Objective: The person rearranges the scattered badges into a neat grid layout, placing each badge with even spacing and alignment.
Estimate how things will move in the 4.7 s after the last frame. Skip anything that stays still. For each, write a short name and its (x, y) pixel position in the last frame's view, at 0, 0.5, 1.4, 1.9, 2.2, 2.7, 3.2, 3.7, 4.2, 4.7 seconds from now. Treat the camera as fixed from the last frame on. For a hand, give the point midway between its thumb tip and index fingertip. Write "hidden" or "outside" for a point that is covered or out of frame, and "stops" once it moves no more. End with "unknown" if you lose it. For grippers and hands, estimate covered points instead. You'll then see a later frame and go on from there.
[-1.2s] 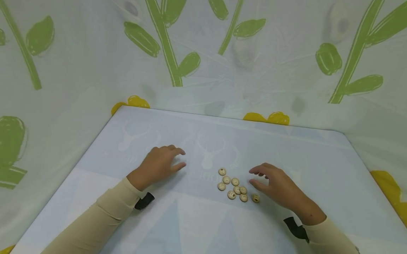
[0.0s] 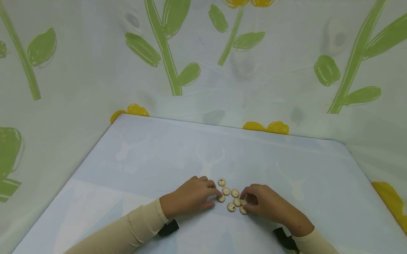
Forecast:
round wooden badge: (244, 202) (243, 202) (250, 192) (252, 188) (254, 184) (256, 182) stops
right hand: (241, 206) (240, 204) (247, 195) (250, 191) (252, 186) (254, 185) (254, 185) (255, 184) stops

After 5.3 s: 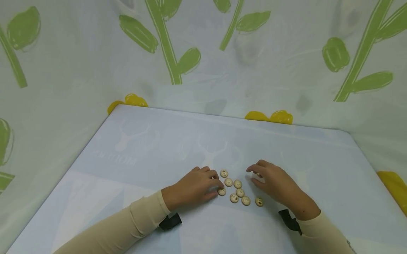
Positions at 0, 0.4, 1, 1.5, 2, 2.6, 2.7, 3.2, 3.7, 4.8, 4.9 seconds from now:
round wooden badge: (238, 184) (238, 184) (237, 183) (238, 185) (240, 187) (242, 188) (242, 186) (246, 181) (254, 176) (266, 173) (267, 173)
right hand: (249, 178) (242, 184) (237, 187) (236, 188) (237, 191) (240, 191) (241, 190) (245, 184) (253, 178) (265, 177) (266, 177)

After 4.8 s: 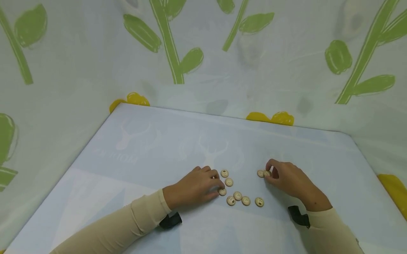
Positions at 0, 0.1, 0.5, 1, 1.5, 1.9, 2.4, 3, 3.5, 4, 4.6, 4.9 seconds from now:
right hand: (266, 177) (266, 178) (268, 177) (268, 178) (268, 178) (269, 178) (267, 175) (260, 175) (252, 180) (243, 191) (236, 198) (235, 198)

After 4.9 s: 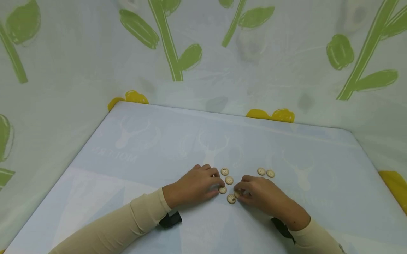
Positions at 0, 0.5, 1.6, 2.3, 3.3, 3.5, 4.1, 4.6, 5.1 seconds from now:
round wooden badge: (237, 193) (237, 194) (245, 184) (250, 174) (251, 170) stops
right hand: (235, 196) (236, 196) (243, 188) (249, 178) (249, 173) (249, 173) (249, 172) (248, 171) (251, 181)

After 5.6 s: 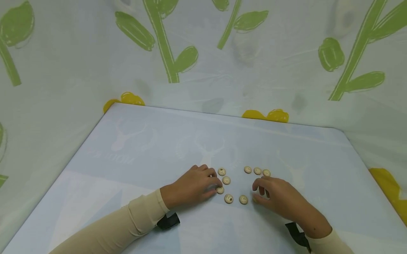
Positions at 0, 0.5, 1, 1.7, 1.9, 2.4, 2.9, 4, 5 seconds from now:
round wooden badge with dark mark: (256, 200) (256, 199) (256, 198) (257, 196) (259, 193) (262, 188) (267, 185) (268, 182) (268, 182)
right hand: (253, 197) (256, 201) (255, 202) (256, 200) (258, 197) (261, 193) (265, 189) (266, 186) (263, 187)

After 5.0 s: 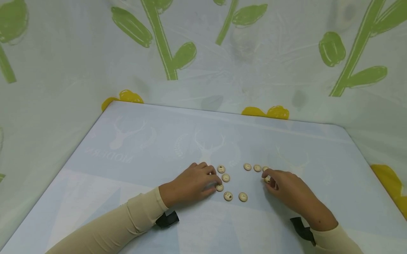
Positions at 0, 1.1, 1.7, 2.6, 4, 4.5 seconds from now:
round wooden badge: (243, 197) (243, 197) (243, 197) (243, 197) (246, 196) (252, 190)
right hand: (263, 185) (245, 195) (241, 200) (241, 202) (244, 199) (250, 194)

